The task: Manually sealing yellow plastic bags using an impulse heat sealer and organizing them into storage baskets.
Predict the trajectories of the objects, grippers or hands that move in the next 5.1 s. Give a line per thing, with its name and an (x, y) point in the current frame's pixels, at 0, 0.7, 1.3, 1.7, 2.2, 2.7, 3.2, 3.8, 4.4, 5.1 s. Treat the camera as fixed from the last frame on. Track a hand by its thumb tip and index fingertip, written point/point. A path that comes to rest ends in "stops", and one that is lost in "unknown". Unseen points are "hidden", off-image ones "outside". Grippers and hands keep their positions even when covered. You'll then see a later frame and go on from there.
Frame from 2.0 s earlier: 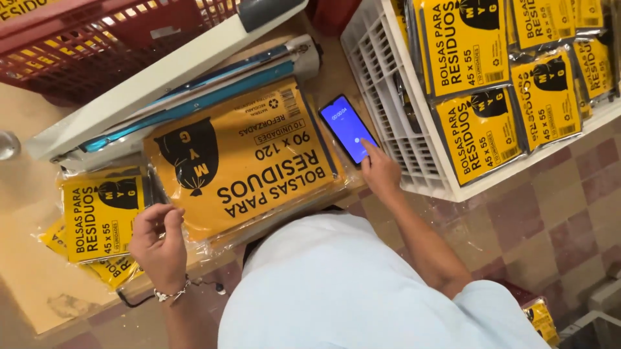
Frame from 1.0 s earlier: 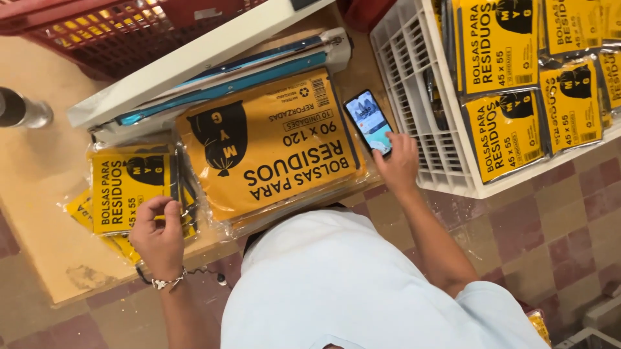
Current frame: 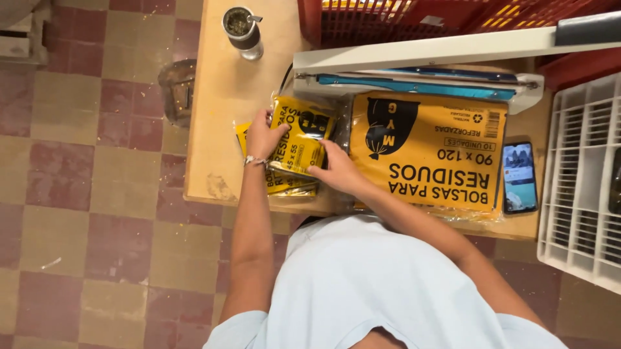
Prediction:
small yellow 45x55 bag packet: (301, 136) (298, 138) (316, 140) (394, 160) (417, 175) (402, 157) (387, 136) (368, 119) (370, 117) (378, 112)
left hand: (288, 128)/(273, 115) (292, 122)/(268, 113) (294, 149)/(292, 151) (368, 159)/(367, 168) (398, 164)/(391, 156) (377, 124)/(378, 125) (360, 103)/(361, 105) (337, 96)/(331, 95) (342, 92)/(335, 92) (432, 126)/(412, 96)
right hand: (305, 173)/(316, 143) (315, 181)/(316, 149) (511, 183)/(505, 175) (525, 188)/(521, 173) (498, 174)/(477, 150) (451, 133)/(444, 131) (487, 95)/(481, 100) (507, 89)/(503, 85) (429, 128)/(446, 97) (428, 129)/(441, 100)

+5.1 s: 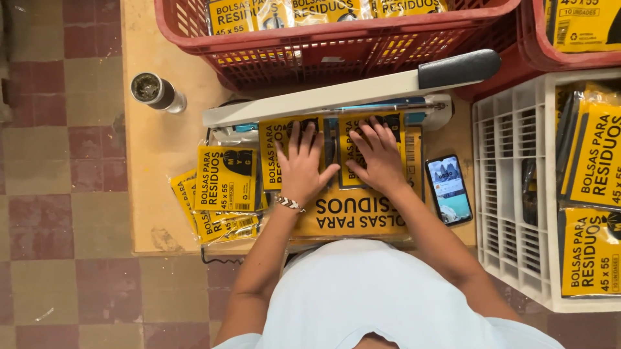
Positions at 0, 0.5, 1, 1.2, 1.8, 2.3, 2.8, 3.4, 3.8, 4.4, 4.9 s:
small yellow 45x55 bag packet: (291, 153) (291, 151) (290, 151) (289, 153) (289, 147) (296, 148) (297, 155) (293, 153) (292, 150) (294, 162) (352, 179)
impulse heat sealer with white lever and black grip: (353, 93) (353, 93) (339, 98) (329, 105) (312, 106) (318, 109) (331, 109) (329, 109) (327, 103) (334, 99) (334, 99)
left hand: (341, 162)/(321, 134) (355, 184)/(342, 141) (364, 188)/(360, 150) (364, 186)/(360, 148) (366, 184)/(360, 144) (287, 159)/(270, 148) (281, 152)/(264, 146) (270, 152)/(270, 150) (274, 153)/(261, 143) (271, 168)/(265, 157) (330, 181)/(317, 165)
right hand: (346, 160)/(351, 133) (365, 136)/(366, 120) (385, 78)/(405, 75) (381, 89)/(402, 87) (378, 88)/(394, 85) (374, 94)/(391, 86) (373, 96)/(394, 92) (375, 94)/(398, 94) (379, 96)/(399, 93) (372, 151)/(396, 141) (393, 193)/(389, 176)

